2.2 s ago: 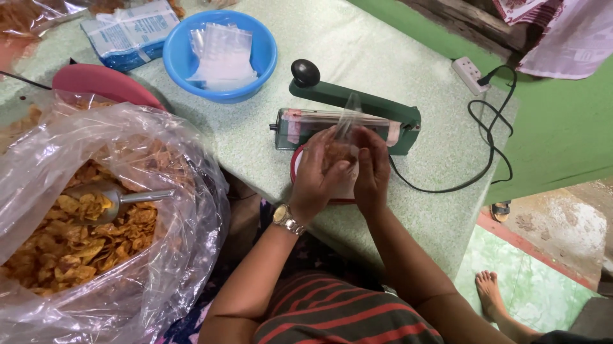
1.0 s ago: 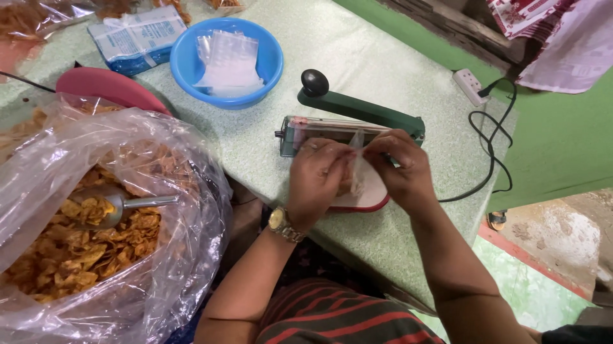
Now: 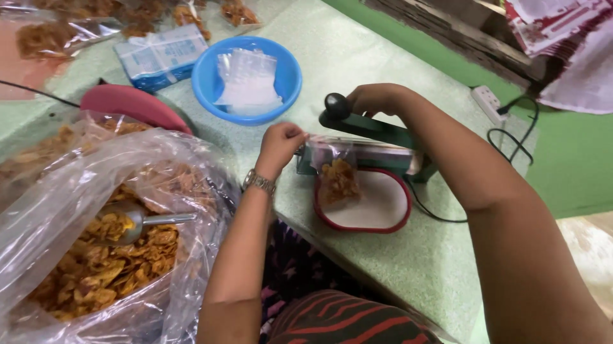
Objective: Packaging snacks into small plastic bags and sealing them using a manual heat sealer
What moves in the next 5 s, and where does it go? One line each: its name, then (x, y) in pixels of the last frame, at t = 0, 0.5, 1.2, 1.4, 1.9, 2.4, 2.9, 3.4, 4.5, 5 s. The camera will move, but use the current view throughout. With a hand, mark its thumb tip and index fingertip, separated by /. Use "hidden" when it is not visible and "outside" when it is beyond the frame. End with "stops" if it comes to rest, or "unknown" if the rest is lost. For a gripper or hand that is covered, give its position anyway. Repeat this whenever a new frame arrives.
small clear snack bag: (337, 176) (368, 186) (353, 180) (352, 178) (350, 183) (351, 181) (350, 182) (352, 180) (341, 189) (295, 204)
left hand: (309, 137)/(304, 136) (336, 139)/(333, 132) (337, 130)/(340, 121) (336, 128)/(338, 121) (368, 95)/(346, 110) (364, 79)/(351, 102) (359, 82)/(343, 105) (309, 117)/(320, 105) (358, 216)/(339, 180) (299, 241)/(272, 201)
right hand: (356, 121)/(342, 116) (386, 130)/(371, 127) (380, 128)/(371, 128) (380, 127)/(371, 128) (370, 122)/(365, 123) (369, 121)/(368, 127) (367, 121)/(365, 123) (376, 111)/(375, 112) (351, 214)/(365, 191) (306, 232)/(321, 214)

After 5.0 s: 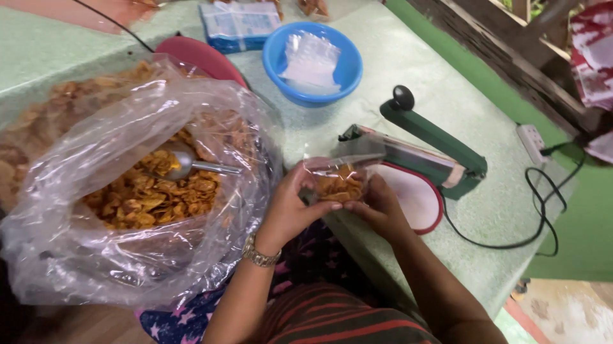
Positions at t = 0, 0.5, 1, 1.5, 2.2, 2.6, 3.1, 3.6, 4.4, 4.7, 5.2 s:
small clear snack bag: (338, 180) (283, 175) hidden hidden hidden hidden hidden hidden hidden hidden hidden
small clear snack bag: hidden hidden hidden (312, 72) (250, 181) (226, 217) (179, 262) (167, 271) (165, 272) (183, 264) (164, 265)
metal scoop: (184, 163) (184, 163) (184, 163) (184, 163) (184, 163) (184, 163) (184, 158) (165, 163) (164, 181) (164, 187) (158, 181)
left hand: (346, 206)/(329, 165) (196, 214)/(190, 205) (183, 228)/(178, 218) (203, 226)/(201, 217) (244, 214)/(216, 183) (221, 228)/(207, 229) (171, 264)/(158, 254) (153, 258)/(136, 268) (154, 259)/(133, 261) (166, 255)/(160, 246) (146, 266)/(133, 261)
right hand: (345, 206)/(363, 193) (304, 169)/(274, 162) (303, 77)/(311, 73) (326, 78)/(328, 84) (268, 164)/(265, 165) (225, 193)/(213, 187) (209, 157)/(212, 150) (175, 161)/(172, 163) (190, 181)/(165, 175) (177, 195)/(164, 182) (184, 189)/(183, 179)

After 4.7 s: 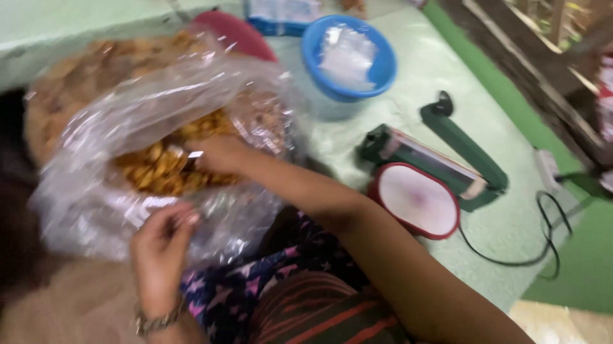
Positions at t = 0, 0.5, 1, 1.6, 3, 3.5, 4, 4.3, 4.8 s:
small clear snack bag: (209, 229) (195, 227) (190, 207) (114, 188) (204, 163) (208, 156) (183, 155) (183, 151) (284, 152)
metal scoop: (188, 155) (187, 147) (235, 143) (245, 140) (256, 140) (242, 137) (249, 123) (216, 143) (216, 143)
left hand: (194, 219)/(189, 209) (178, 225)/(166, 218) (190, 195)/(165, 193) (107, 172)/(83, 162) (212, 169)/(209, 137) (213, 158)/(207, 132) (179, 150)/(168, 135) (182, 146)/(186, 117) (269, 109)/(243, 41)
right hand: (200, 164)/(188, 150) (211, 159)/(210, 149) (262, 159)/(262, 144) (269, 160)/(268, 146) (286, 146)/(284, 133) (264, 138)/(261, 130) (278, 139)/(277, 129) (238, 156)/(226, 128) (303, 126)/(322, 126)

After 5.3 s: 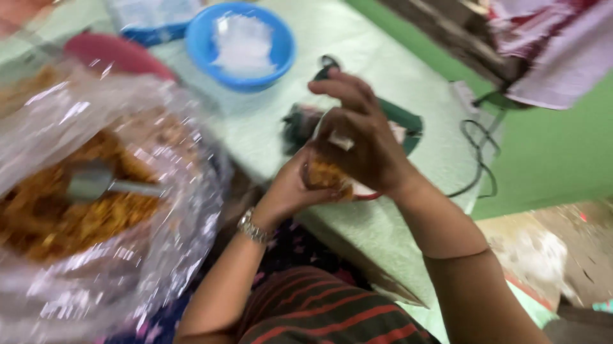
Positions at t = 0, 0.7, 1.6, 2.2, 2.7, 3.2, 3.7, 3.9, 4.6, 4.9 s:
small clear snack bag: (328, 170) (363, 139) (365, 136) (363, 147) (364, 143) (366, 142) (339, 148) (324, 140) (338, 154) (349, 156)
left hand: (340, 192)/(332, 142) (368, 162)/(348, 122) (371, 168)/(363, 116) (364, 133)/(370, 122) (368, 130)/(370, 123) (376, 139)/(376, 132) (321, 121)/(318, 117) (282, 113)/(279, 110) (314, 110)/(308, 109) (322, 96)/(322, 102)
right hand: (309, 139)/(318, 133) (378, 172)/(367, 141) (366, 161)/(386, 125) (370, 137)/(380, 118) (376, 132)/(379, 128) (381, 136)/(379, 134) (371, 127)/(371, 124) (331, 95)/(335, 99) (356, 95)/(342, 98) (373, 102)/(362, 105)

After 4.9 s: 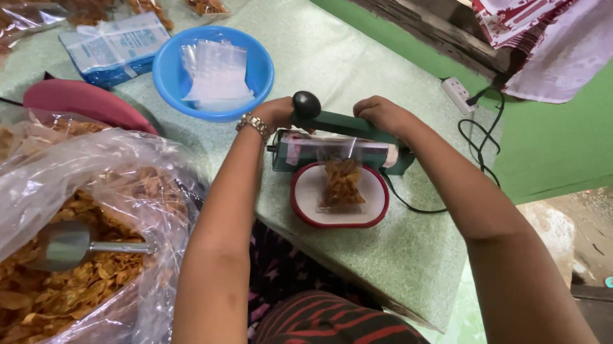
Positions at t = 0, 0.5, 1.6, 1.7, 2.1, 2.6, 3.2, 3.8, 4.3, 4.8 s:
small clear snack bag: (342, 180) (336, 178) (333, 176) (333, 176) (332, 176) (332, 175) (328, 170) (330, 173) (282, 191) (232, 257)
green heat sealer: (343, 140) (343, 140) (333, 143) (332, 142) (328, 138) (333, 142) (342, 150) stops
left hand: (307, 118)/(308, 124) (308, 125)/(316, 117) (327, 74)/(319, 106) (327, 74)/(318, 109) (327, 74)/(313, 111) (329, 76)/(315, 106) (281, 127)/(280, 109) (318, 143)/(316, 141) (247, 181)/(246, 176) (123, 283)/(122, 268)
right hand: (362, 118)/(351, 121) (359, 122)/(349, 123) (347, 117)/(345, 119) (348, 117)/(345, 118) (349, 118)/(352, 129) (350, 117)/(351, 128) (350, 109)/(351, 112) (398, 118)/(389, 123) (286, 207)/(283, 174) (238, 258)/(227, 247)

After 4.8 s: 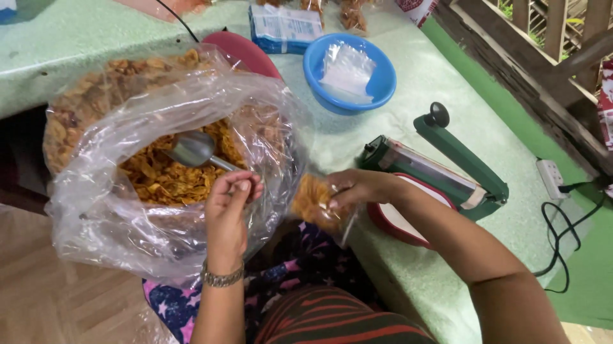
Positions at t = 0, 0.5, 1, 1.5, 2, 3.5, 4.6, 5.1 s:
small clear snack bag: hidden hidden hidden (345, 77) (351, 78) (231, 258) (236, 273) (207, 300)
metal scoop: (200, 152) (200, 152) (200, 152) (200, 152) (200, 152) (202, 147) (203, 176) (175, 178)
left hand: (246, 182)/(248, 173) (209, 201)/(212, 195) (211, 203)/(215, 197) (226, 204)/(230, 199) (234, 203)/(236, 196) (230, 270)/(219, 266) (236, 287)/(241, 277) (180, 299)/(196, 278)
right hand: (331, 206)/(322, 196) outside/(359, 4) (349, 92)/(349, 91) (348, 90)/(359, 88) (364, 67)/(366, 72) (235, 154)/(228, 147) (235, 184)/(223, 174) (203, 188)/(197, 178)

